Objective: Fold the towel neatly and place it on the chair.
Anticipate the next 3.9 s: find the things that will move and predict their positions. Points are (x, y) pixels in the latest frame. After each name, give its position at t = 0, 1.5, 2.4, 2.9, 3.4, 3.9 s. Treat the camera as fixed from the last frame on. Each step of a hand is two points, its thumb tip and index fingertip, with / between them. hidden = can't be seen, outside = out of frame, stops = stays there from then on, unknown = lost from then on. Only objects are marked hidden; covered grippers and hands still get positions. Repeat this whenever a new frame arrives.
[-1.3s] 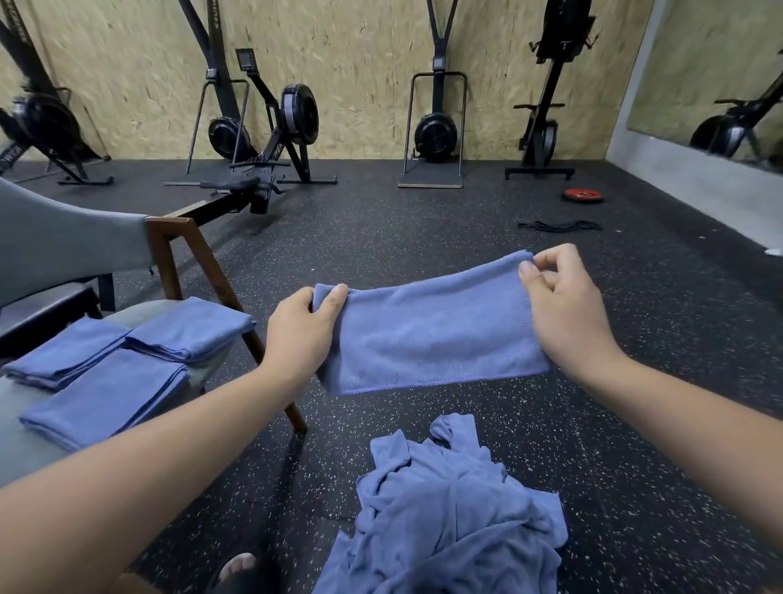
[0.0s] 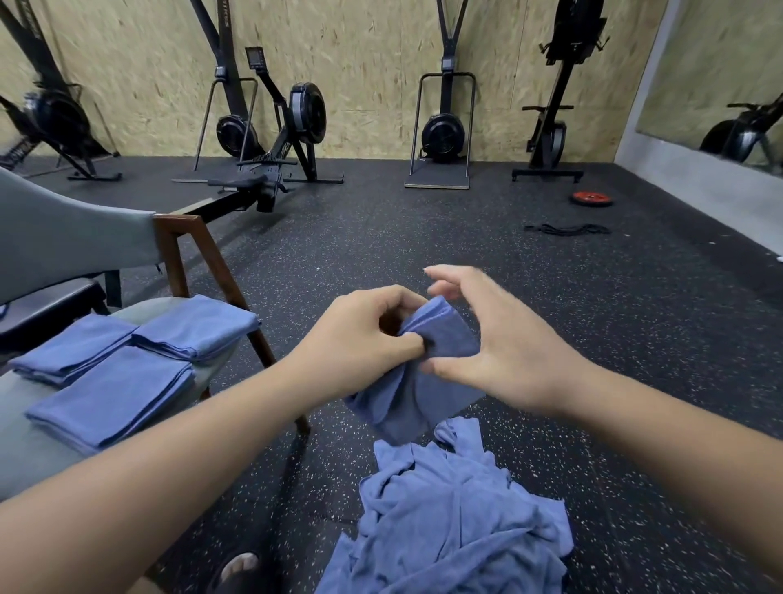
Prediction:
blue towel: (418, 374) (188, 317) (79, 329) stops
left hand: (414, 345)/(435, 321) (156, 290)/(166, 301) (89, 308)/(76, 314) (147, 277)/(131, 281) (326, 342)/(324, 340) (411, 508)/(406, 496)
right hand: (430, 368)/(428, 288) (223, 285)/(240, 300) (103, 340)/(109, 339) (187, 311)/(180, 309) (362, 354)/(360, 357) (447, 508)/(443, 506)

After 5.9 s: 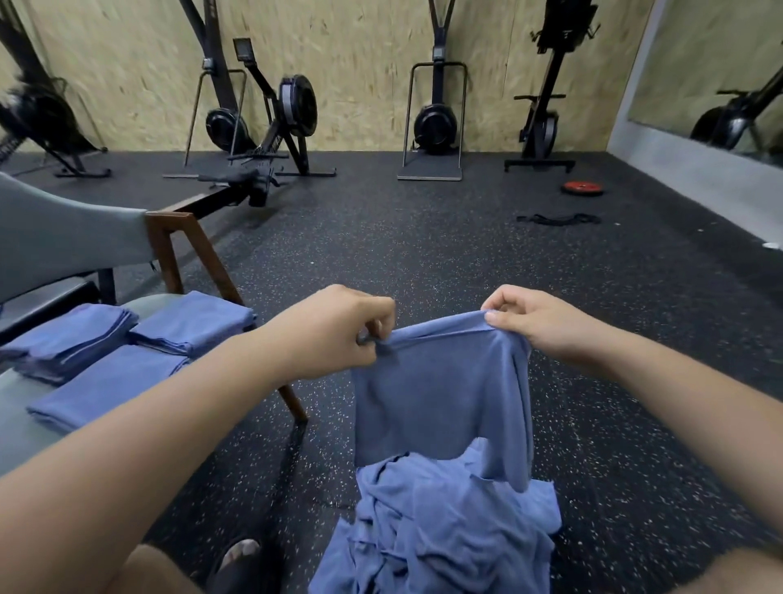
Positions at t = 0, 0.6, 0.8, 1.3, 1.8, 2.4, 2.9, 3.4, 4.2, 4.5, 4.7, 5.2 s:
blue towel: (443, 398) (404, 431) (414, 420) (421, 394) (439, 367) (447, 360) (446, 406) (431, 408) (419, 396) (438, 370) (455, 357) (437, 375)
left hand: (364, 347)/(380, 338) (400, 338)/(397, 328) (411, 326)/(409, 317) (397, 336)/(399, 322) (353, 321)/(348, 324) (341, 267)/(338, 281) (422, 293)/(423, 282) (417, 275)/(409, 274) (385, 284)/(394, 279) (374, 281)/(383, 276) (380, 276)/(387, 271) (422, 291)/(418, 268)
right hand: (488, 314)/(485, 322) (413, 360)/(418, 340) (413, 340)/(427, 331) (445, 302)/(456, 303) (506, 260)/(513, 261) (517, 247)/(522, 256) (441, 290)/(450, 289) (455, 298)/(414, 277) (442, 346)/(465, 341) (482, 270)/(498, 281) (492, 251)/(510, 259) (446, 310)/(442, 271)

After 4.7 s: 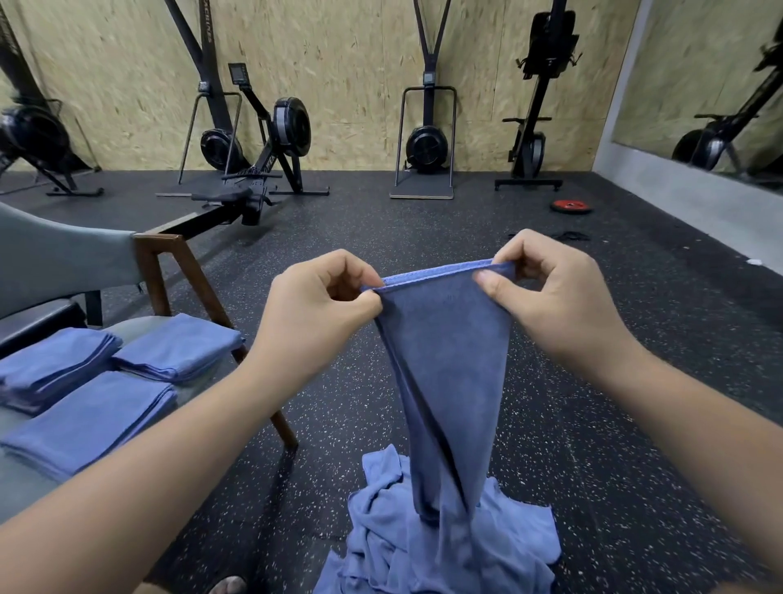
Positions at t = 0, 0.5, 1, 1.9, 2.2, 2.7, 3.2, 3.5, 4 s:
blue towel: (447, 386) (427, 404) (447, 416) (462, 397) (463, 379) (428, 390) (436, 441) (448, 408) (453, 423)
left hand: (370, 302)/(376, 297) (412, 318)/(408, 294) (431, 358)/(417, 333) (439, 390)/(429, 392) (428, 387)/(407, 392) (405, 357)/(419, 350) (424, 383)/(415, 375) (417, 398)/(410, 391) (419, 408)/(405, 406)
right hand: (481, 277)/(500, 284) (437, 337)/(432, 296) (441, 315)/(448, 323) (491, 275)/(492, 284) (521, 252)/(521, 261) (457, 324)/(463, 300) (450, 363)/(454, 370) (479, 334)/(469, 339) (492, 319)/(481, 322)

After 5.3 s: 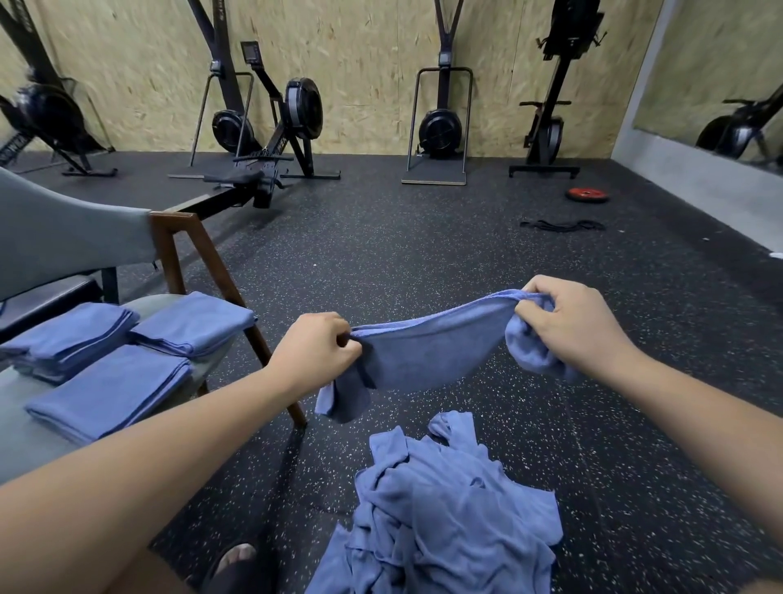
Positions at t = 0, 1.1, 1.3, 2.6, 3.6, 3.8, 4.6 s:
blue towel: (434, 349) (427, 352) (430, 347) (434, 416) (440, 426) (432, 426) (411, 416)
left hand: (349, 342)/(333, 355) (307, 341)/(293, 352) (304, 341)/(290, 348) (376, 357)/(414, 345) (417, 345)/(422, 333) (413, 328)/(408, 324) (419, 345)/(423, 324)
right hand: (528, 307)/(523, 315) (540, 313)/(544, 327) (548, 312)/(550, 328) (445, 355)/(451, 360) (441, 343)/(443, 351) (443, 330)/(443, 334) (441, 341)/(424, 319)

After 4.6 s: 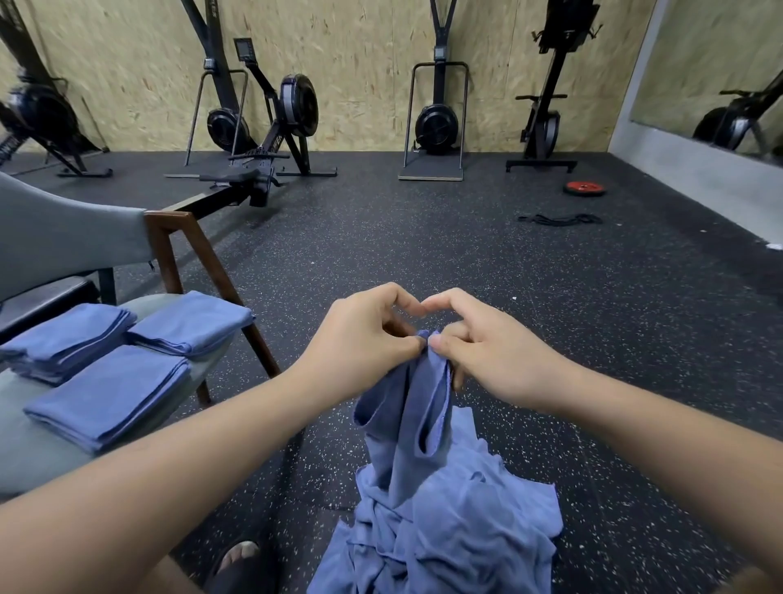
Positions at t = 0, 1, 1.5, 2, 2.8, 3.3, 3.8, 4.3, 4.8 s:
blue towel: (410, 410) (451, 384) (462, 378) (468, 378) (435, 371) (409, 418) (412, 432) (433, 401) (453, 370)
left hand: (417, 340)/(421, 319) (391, 336)/(406, 341) (411, 350)/(409, 349) (445, 360)/(420, 367) (379, 324)/(382, 329) (391, 361)/(395, 345) (410, 343)/(403, 321) (429, 367)/(409, 356) (414, 389)/(405, 378)
right hand: (438, 336)/(421, 314) (458, 308)/(467, 316) (463, 307)/(467, 311) (463, 306)/(468, 310) (472, 317)/(478, 318) (458, 364)/(444, 345) (415, 359)/(419, 363) (427, 353)/(439, 330) (469, 284)/(475, 296)

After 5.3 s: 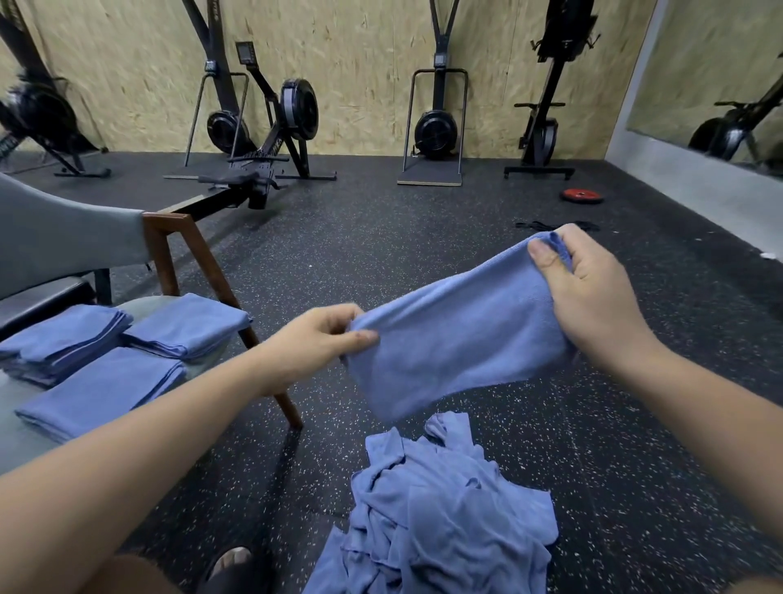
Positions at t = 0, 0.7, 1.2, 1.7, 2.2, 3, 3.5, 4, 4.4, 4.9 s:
blue towel: (459, 331) (466, 327) (467, 325) (471, 337) (450, 314) (438, 346) (429, 368) (436, 356) (417, 340) (322, 348)
left hand: (374, 336)/(367, 340) (368, 340)/(368, 320) (368, 314)/(355, 309) (367, 354)/(372, 340) (347, 298)/(358, 295) (361, 289)/(347, 305) (427, 312)/(413, 319) (409, 324)/(425, 313) (385, 330)/(384, 329) (307, 281)/(288, 303)
right hand: (535, 243)/(566, 272) (551, 244)/(560, 266) (557, 245)/(559, 266) (549, 245)/(554, 266) (552, 245)/(552, 266) (519, 278)/(532, 302) (436, 308)/(447, 320) (446, 332)/(445, 317) (450, 319)/(437, 297) (340, 365)/(344, 358)

